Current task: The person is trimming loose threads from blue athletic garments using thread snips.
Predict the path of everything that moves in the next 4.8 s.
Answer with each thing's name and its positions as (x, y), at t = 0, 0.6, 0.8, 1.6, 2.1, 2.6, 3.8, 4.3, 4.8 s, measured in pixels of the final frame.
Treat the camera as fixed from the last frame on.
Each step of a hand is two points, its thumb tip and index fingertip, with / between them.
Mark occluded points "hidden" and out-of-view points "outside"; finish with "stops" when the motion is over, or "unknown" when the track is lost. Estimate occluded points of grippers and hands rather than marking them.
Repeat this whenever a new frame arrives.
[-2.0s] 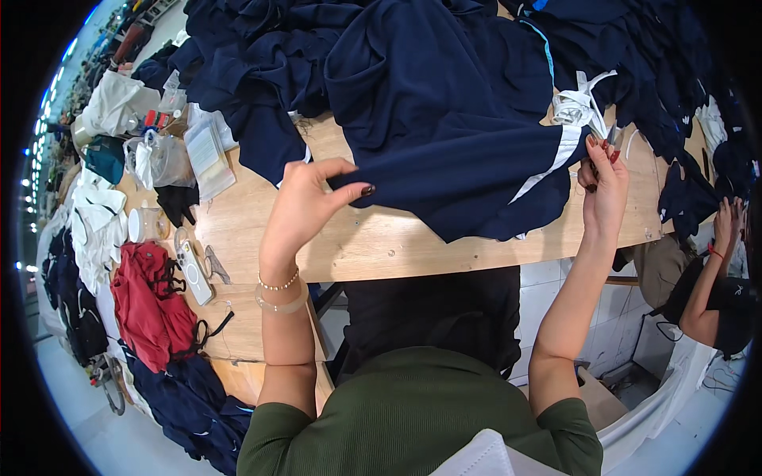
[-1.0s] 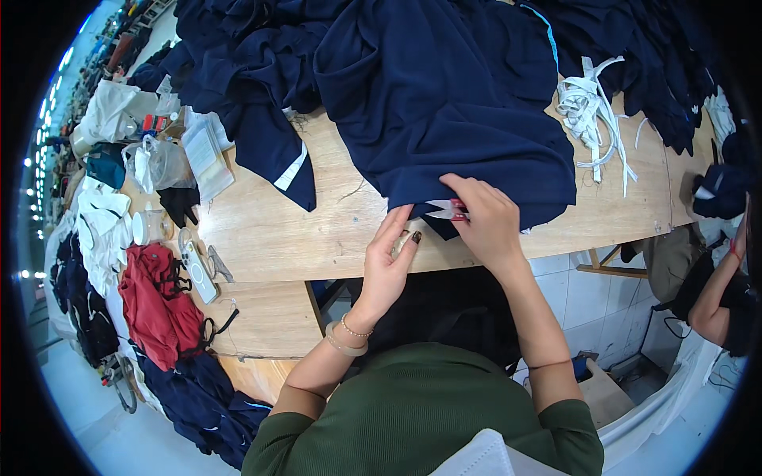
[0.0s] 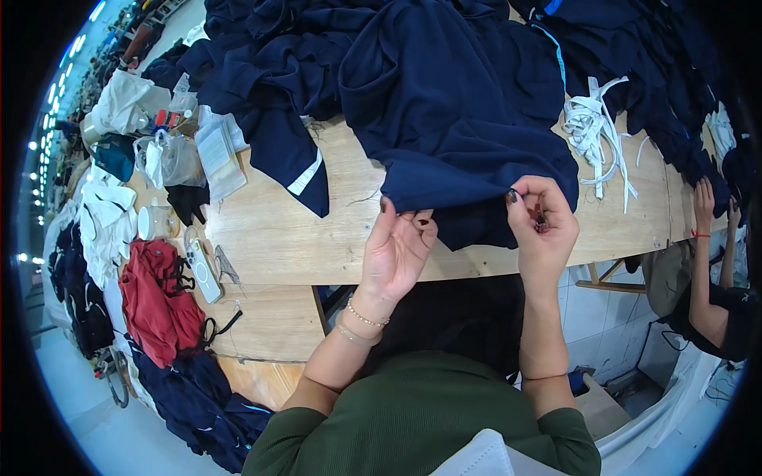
red-handled thread snips: (539, 218) (530, 200) (523, 199) (485, 200) (490, 203) (493, 190) (519, 151) (512, 221) (555, 160)
left hand: (378, 202)/(411, 196) (409, 199)/(423, 194) (405, 197)/(423, 191) (420, 202)/(440, 193) (414, 197)/(436, 193) (408, 196)/(435, 189) (446, 199)/(458, 190) (434, 190)/(450, 185) (434, 189)/(444, 174)
right hand: (507, 199)/(511, 194) (515, 208)/(531, 188) (512, 212)/(529, 189) (481, 212)/(496, 185) (482, 217)/(500, 190) (484, 204)/(506, 180) (492, 157)/(479, 165) (480, 201)/(472, 173) (519, 165)/(516, 162)

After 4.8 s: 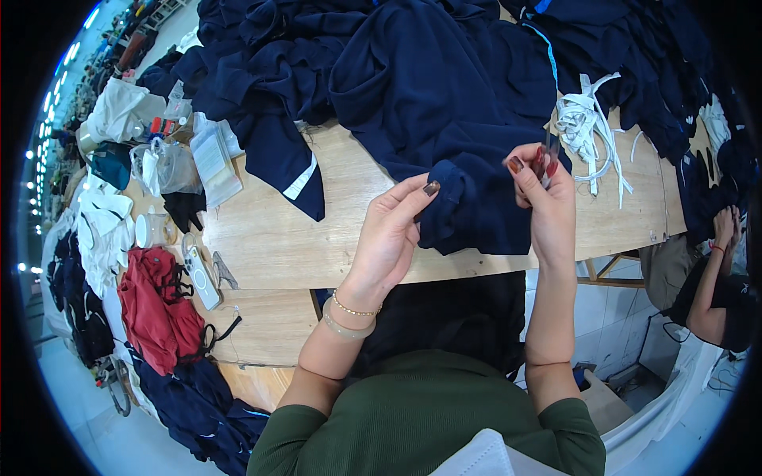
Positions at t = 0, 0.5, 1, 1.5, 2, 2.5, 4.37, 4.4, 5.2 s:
red-handled thread snips: (548, 158) (496, 194) (489, 187) (492, 191) (492, 190) (491, 190) (562, 220) (569, 220) (475, 226)
navy shirt with white trim: (446, 131) (445, 129) (445, 129) (445, 129) (444, 129) (446, 128) (443, 146) stops
left hand: (428, 191)/(438, 175) (438, 194)/(421, 147) (442, 198)/(423, 149) (439, 195)/(420, 150) (439, 195)/(422, 151) (442, 197)/(423, 151) (322, 189)/(317, 173) (334, 191)/(329, 178) (414, 189)/(421, 189)
right hand: (511, 164)/(509, 161) (487, 205)/(496, 182) (478, 200)/(491, 176) (484, 203)/(495, 179) (485, 204)/(496, 178) (484, 204)/(496, 176) (543, 209)/(546, 213) (554, 203)/(554, 206) (448, 218)/(442, 203)

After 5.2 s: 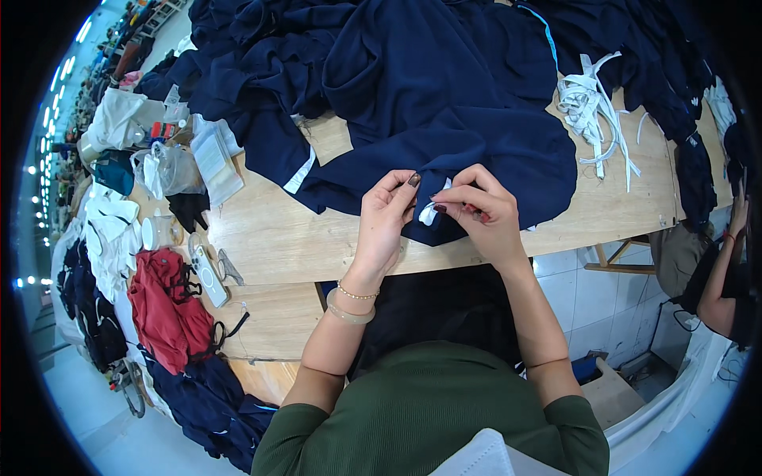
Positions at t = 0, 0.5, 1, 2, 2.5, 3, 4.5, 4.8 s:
red-handled thread snips: (476, 213) (613, 176) (509, 203) (615, 188) (638, 143) (655, 96) (628, 161) (612, 163)
navy shirt with white trim: (446, 131) (438, 130) (441, 127) (443, 131) outside (478, 110) (473, 101) (463, 100)
left hand: (413, 177)/(420, 177) (402, 170)/(409, 171) (427, 175)/(432, 171) (256, 160)/(269, 137) unknown
right hand: (449, 206)/(441, 190) (591, 163)/(587, 157) (474, 187)/(475, 185) (598, 183)/(594, 175) unknown

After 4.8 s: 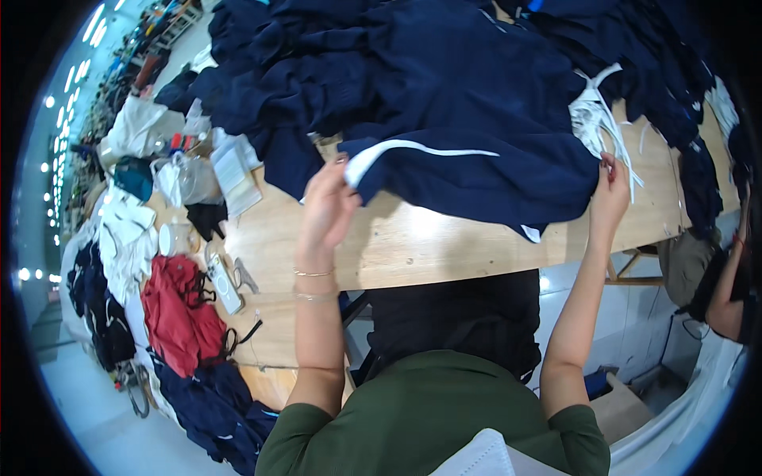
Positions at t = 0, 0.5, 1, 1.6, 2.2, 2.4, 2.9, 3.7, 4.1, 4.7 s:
red-handled thread snips: (611, 173) (485, 207) (613, 154) (613, 174) (625, 177) (627, 188) (627, 195) hidden hidden hidden
navy shirt with white trim: (464, 119) (452, 112) (474, 122) (486, 121) (480, 117) (474, 119) (484, 113) (484, 83) (505, 73) (676, 193)
left hand: (339, 161)/(349, 157) (410, 155)/(431, 144) (412, 212)/(417, 195) (444, 181)/(441, 172) (423, 170)/(425, 172) (414, 181)/(422, 176) (464, 203)/(474, 195) (390, 96)/(406, 76) (385, 137)/(400, 107) (421, 204)/(451, 192)
right hand: (600, 162)/(600, 154) (457, 209)/(447, 168) (586, 139)/(585, 135) (600, 163)/(601, 162) (604, 171)/(606, 169) (604, 186)/(609, 183) (611, 187)/(610, 174) (618, 264)/(606, 240) (606, 231)/(605, 200) unknown

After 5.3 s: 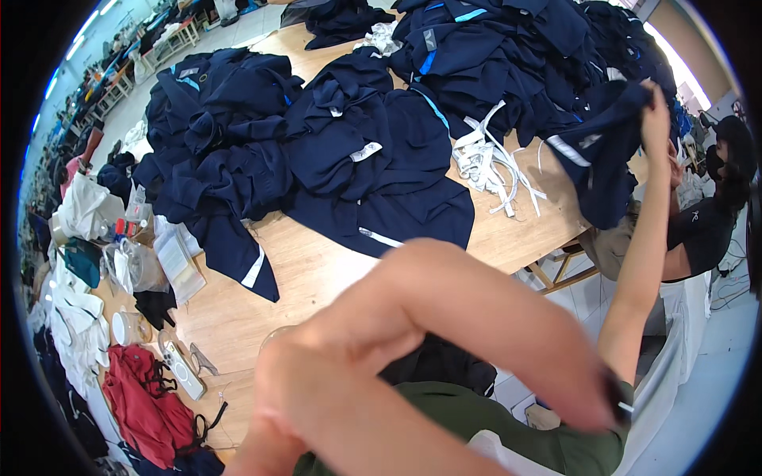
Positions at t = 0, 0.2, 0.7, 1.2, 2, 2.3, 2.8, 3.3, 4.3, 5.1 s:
red-handled thread snips: hidden hidden hidden hidden (434, 341) (426, 337) (444, 274) (454, 165) (534, 230) (537, 166)
navy shirt with white trim: (601, 149) (585, 173) (579, 180) stops
navy garment with light blue trim: (369, 137) (369, 137) (369, 137) (369, 137) (397, 191) (397, 168) (293, 135) stops
navy shorts with white stripes: (399, 218) (399, 218) (399, 218) (399, 218) (364, 293) (362, 279) (380, 256) (384, 236) (461, 276) (420, 240)
left hand: outside (217, 400)/(342, 402) (245, 356)/(366, 313) (272, 318)/(382, 263) (363, 247)/(349, 206) (336, 130)/(323, 124) (180, 113)/(159, 123) (345, 205)/(332, 166) (453, 207)/(447, 205) (408, 187)/(403, 181)
right hand: (650, 105)/(648, 84) (595, 181)/(590, 171) (503, 215)/(500, 206) (494, 206)/(494, 205) (434, 364)/(439, 345) (420, 363)/(425, 344) (435, 281)/(430, 283) (428, 177)/(426, 166) (515, 239)/(516, 223) (508, 168)/(496, 171)

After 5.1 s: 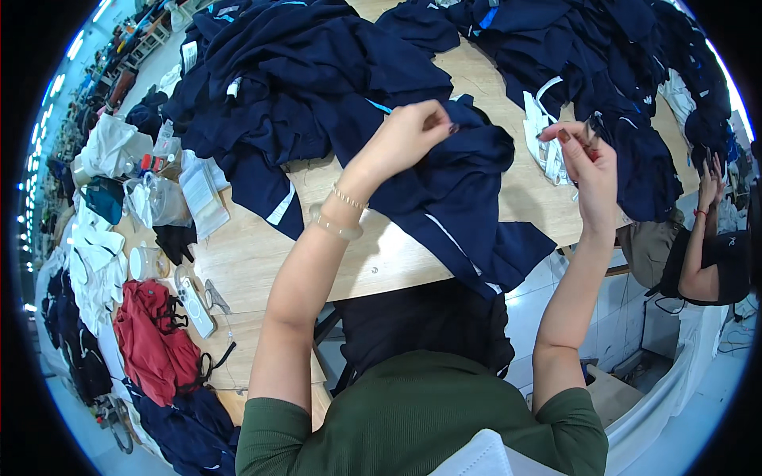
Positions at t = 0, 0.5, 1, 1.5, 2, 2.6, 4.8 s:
red-handled thread snips: (591, 137) (490, 166) (615, 98) (589, 126) (536, 90) (501, 164) (494, 193)
navy shorts with white stripes: (458, 196) (463, 195) (406, 169) (412, 207) (445, 206) (420, 195) (429, 184)
left hand: (452, 139)/(447, 133) (424, 173)/(428, 165) (252, 118)/(260, 122) (323, 182)/(324, 175) (436, 217)/(438, 209) (435, 202)/(436, 192) (448, 199)/(452, 183)
right hand: (561, 133)/(548, 134) (476, 177)/(468, 161) (587, 106)/(585, 109) (557, 136)/(561, 134) (505, 116)/(507, 112) (494, 173)/(490, 144) (484, 206)/(496, 185)

